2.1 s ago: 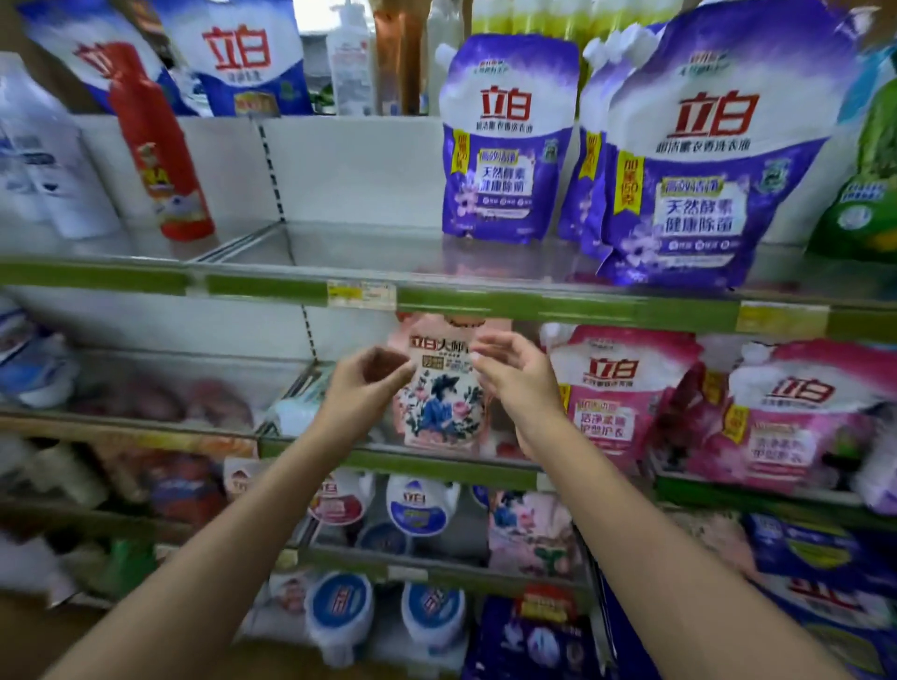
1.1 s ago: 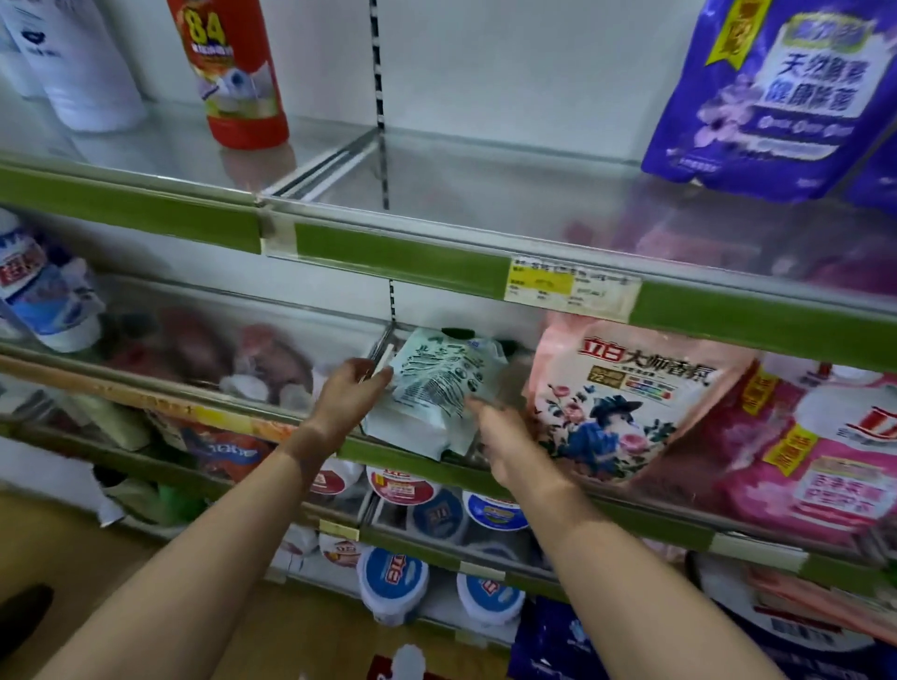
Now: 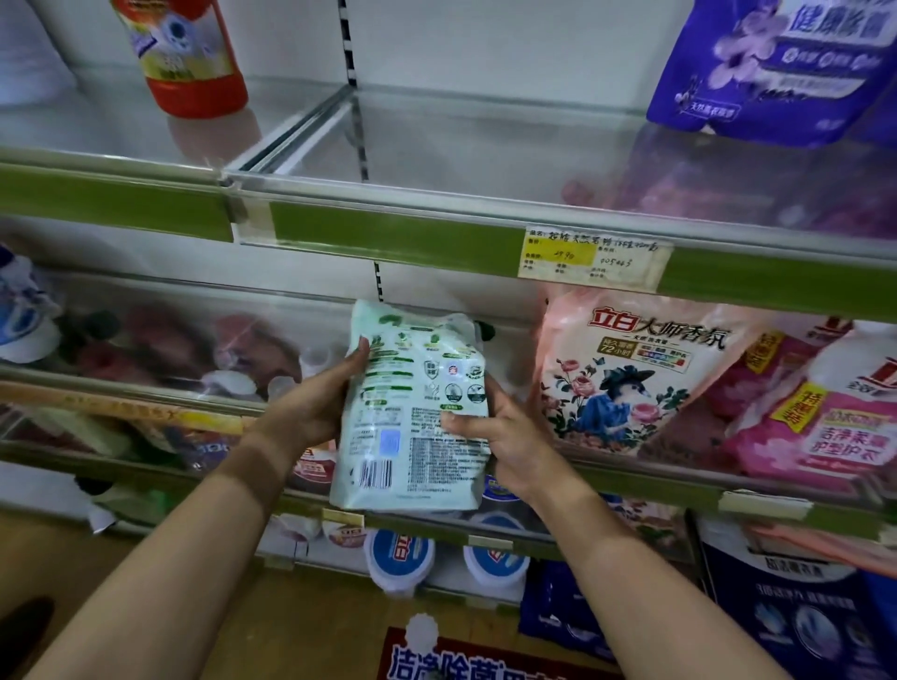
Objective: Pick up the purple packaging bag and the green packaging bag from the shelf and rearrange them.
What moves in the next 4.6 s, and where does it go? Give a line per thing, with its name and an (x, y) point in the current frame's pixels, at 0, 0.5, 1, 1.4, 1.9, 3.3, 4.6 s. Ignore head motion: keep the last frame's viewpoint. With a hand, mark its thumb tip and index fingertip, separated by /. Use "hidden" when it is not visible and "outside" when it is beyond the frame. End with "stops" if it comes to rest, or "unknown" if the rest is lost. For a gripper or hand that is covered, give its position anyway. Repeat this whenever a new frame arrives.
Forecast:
green detergent pouch with deer: (416, 409) (403, 408) (457, 461) (482, 593) outside hidden outside
left hand: (384, 355)/(404, 372) (393, 349)/(384, 341) (468, 358)/(438, 332) (403, 454)/(434, 447) outside/(597, 630) unknown
right hand: (435, 427)/(439, 375) (408, 463)/(478, 391) (388, 502)/(414, 436) outside/(438, 588) outside outside outside

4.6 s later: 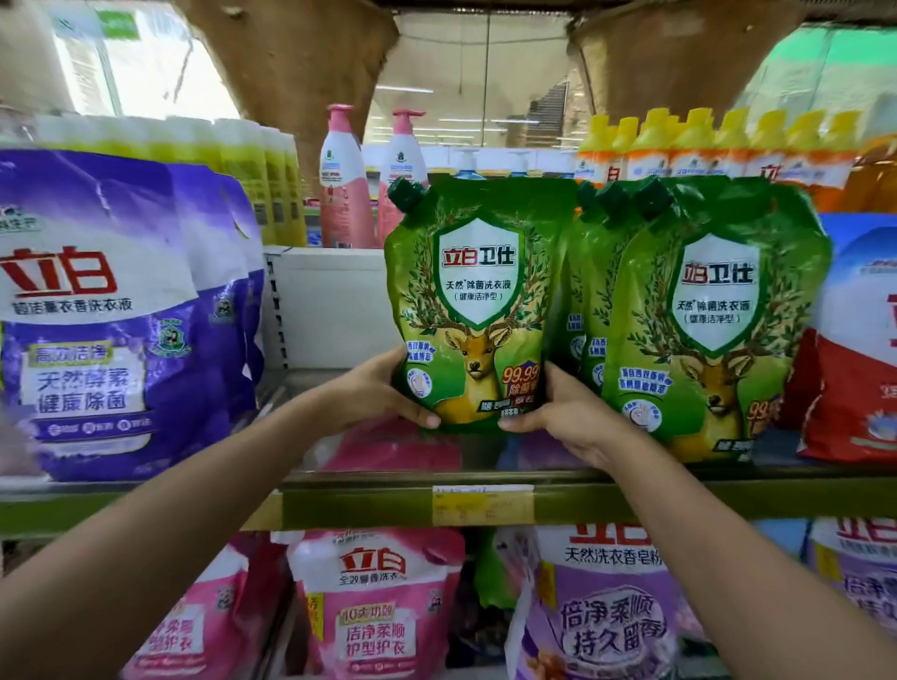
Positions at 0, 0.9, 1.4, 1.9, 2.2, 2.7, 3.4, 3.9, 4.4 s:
green detergent pouch with deer: (715, 322) (715, 322) (715, 322) (696, 326) (662, 331) (662, 331) (633, 326) (626, 325) (668, 331)
left hand: (435, 430)/(447, 369) (399, 309)/(423, 317) (434, 286)/(408, 250) (683, 281)/(672, 276) (689, 234)/(622, 255) (667, 229)/(671, 231) (600, 441)/(608, 425) (591, 437)/(587, 438) (414, 398)/(403, 385)
right hand: (499, 434)/(503, 375) (546, 298)/(536, 296) (536, 303)/(578, 289) (865, 296)/(876, 286) (796, 287)/(769, 276) (813, 240)/(800, 232) (746, 434)/(725, 400) (762, 439)/(751, 414) (607, 441)/(598, 415)

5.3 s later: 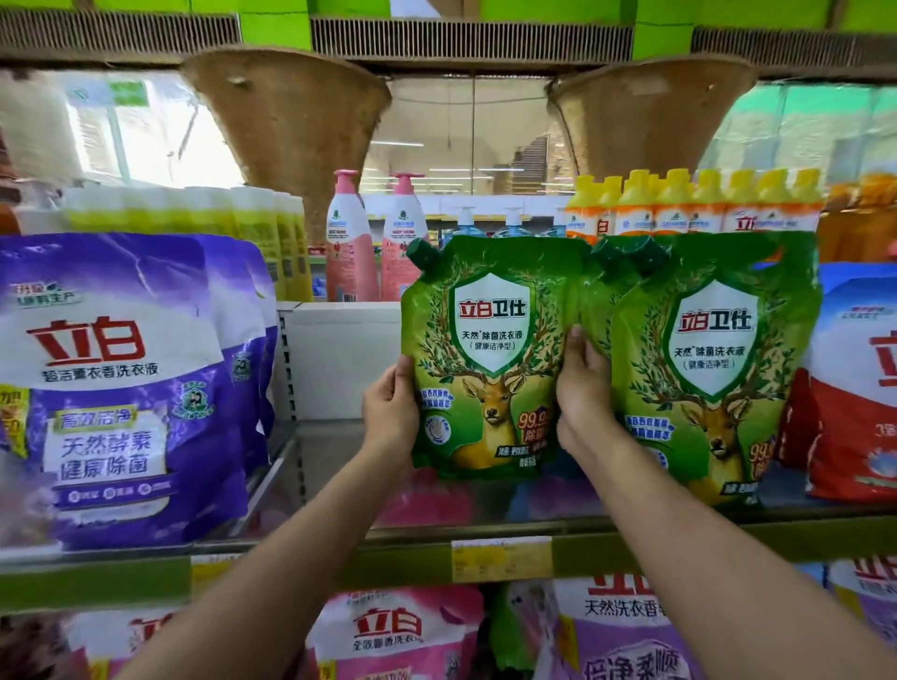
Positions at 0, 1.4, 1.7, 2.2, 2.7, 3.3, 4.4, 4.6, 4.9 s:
green detergent pouch with deer: (493, 358) (508, 368) stops
purple detergent pouch: (112, 386) (160, 383) (181, 383) (180, 387) (155, 387) outside (7, 365) outside outside
left hand: (408, 357)/(432, 367) outside outside/(45, 343) (7, 289)/(50, 300) (57, 470)/(94, 430) outside outside outside (24, 422)/(25, 403)
right hand: (571, 324)/(559, 330) (182, 347)/(187, 366) (200, 322)/(197, 335) (199, 310)/(206, 282) (104, 465)/(177, 411) outside/(24, 429) outside/(61, 412) outside/(60, 428) (162, 386)/(171, 388)

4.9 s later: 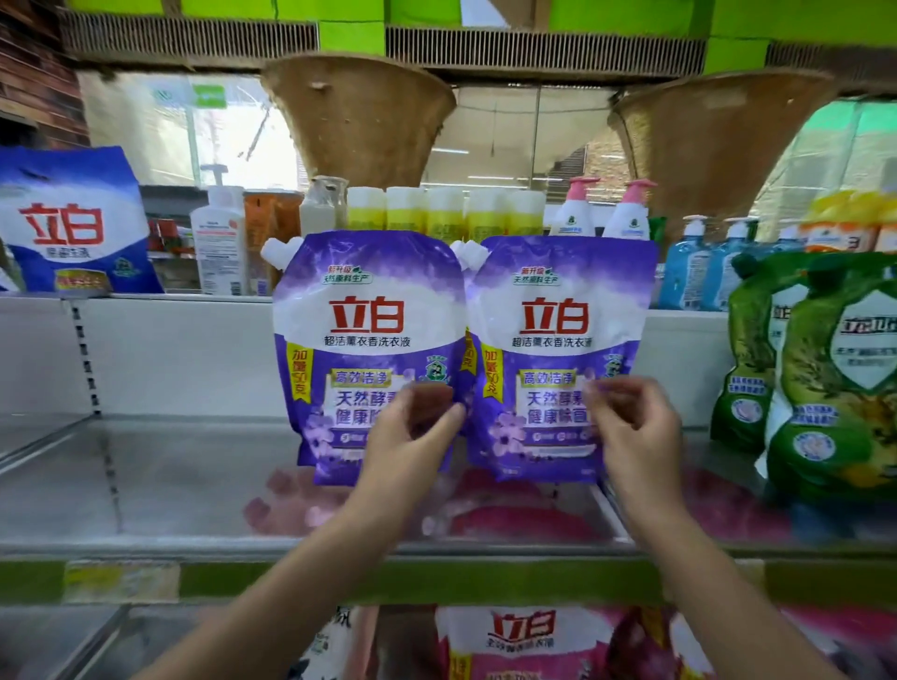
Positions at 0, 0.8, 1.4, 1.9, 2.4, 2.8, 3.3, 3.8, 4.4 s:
purple detergent pouch: (369, 358) (369, 358) (369, 358) (369, 358) (381, 357) (384, 372) (395, 372) (404, 364) (404, 364)
purple detergent pouch: (558, 358) (534, 367) (556, 379) (615, 381) stops
peach floral detergent pouch: (336, 648) (336, 648) (336, 648) (336, 648) (336, 648) (336, 648) (336, 648) (336, 648) (306, 644)
left hand: (461, 414)/(450, 395) (528, 379)/(524, 395) (503, 402)/(503, 406) (309, 401)/(272, 394) (342, 453)/(340, 414) (326, 471)/(321, 434) (315, 496)/(313, 448) (181, 653)/(183, 644) (188, 661)/(209, 655)
right hand: (580, 386)/(595, 388) (609, 373)/(581, 389) (676, 405)/(674, 399) (378, 439)/(423, 398) (420, 346)/(425, 349) (416, 359)/(415, 368) (397, 359)/(450, 370) (389, 553)/(404, 540) (354, 656)/(383, 616)

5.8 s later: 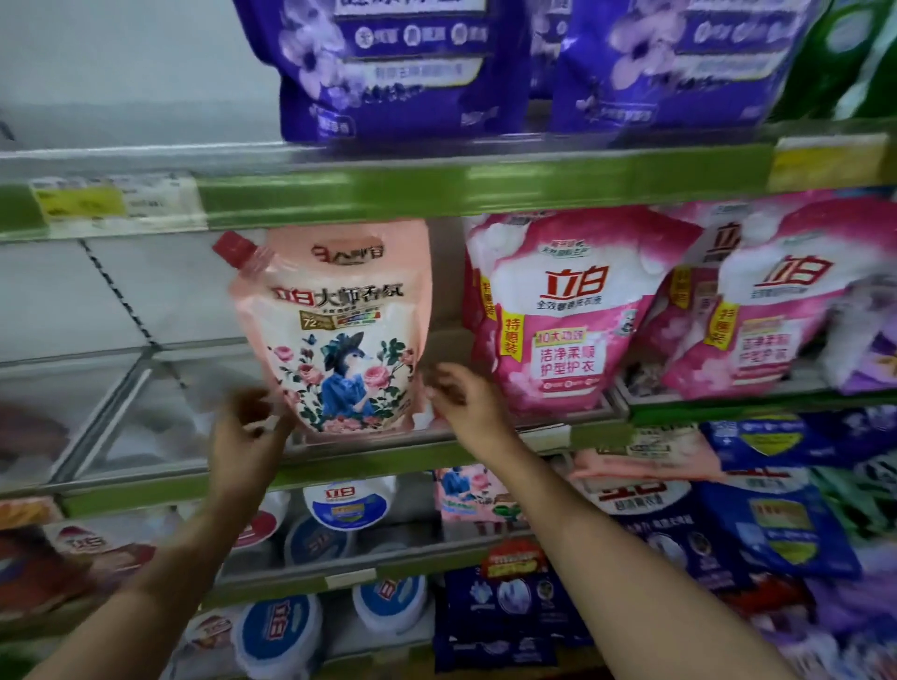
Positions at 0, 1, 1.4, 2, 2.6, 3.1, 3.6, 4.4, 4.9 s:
pink and white detergent pouch: (778, 301) (778, 301) (778, 301) (778, 301) (778, 301) (763, 287) (762, 299) (741, 295) (784, 290)
left hand: (295, 405)/(279, 394) (546, 396)/(520, 351) (553, 401)/(528, 375) (571, 402)/(519, 396) (764, 398)/(708, 367) (750, 363)/(727, 337) (742, 405)/(701, 360) (714, 410)/(696, 376) (743, 292)/(730, 285)
right hand: (430, 390)/(430, 370) (637, 272)/(607, 285) (644, 263)/(612, 289) (692, 288)/(653, 292) outside/(881, 297) (840, 264)/(797, 271) (854, 295)/(799, 304) (789, 378)/(764, 341) (840, 265)/(798, 260)

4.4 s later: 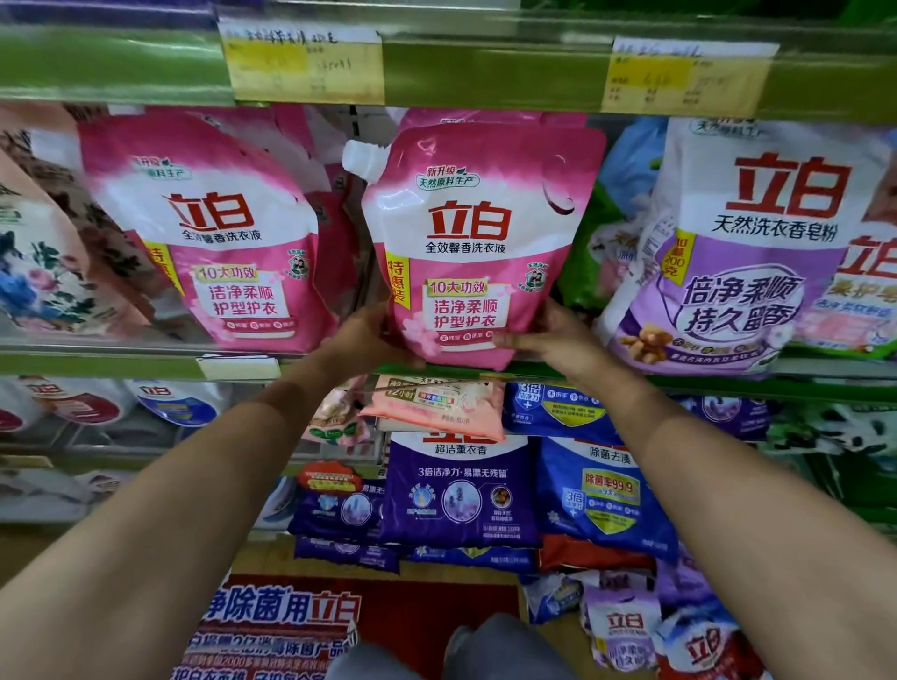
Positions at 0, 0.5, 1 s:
left hand: (420, 366)/(421, 329) (408, 237)/(416, 229) (406, 229)/(417, 229)
right hand: (490, 343)/(500, 301) (529, 218)/(512, 208) (530, 218)/(517, 210)

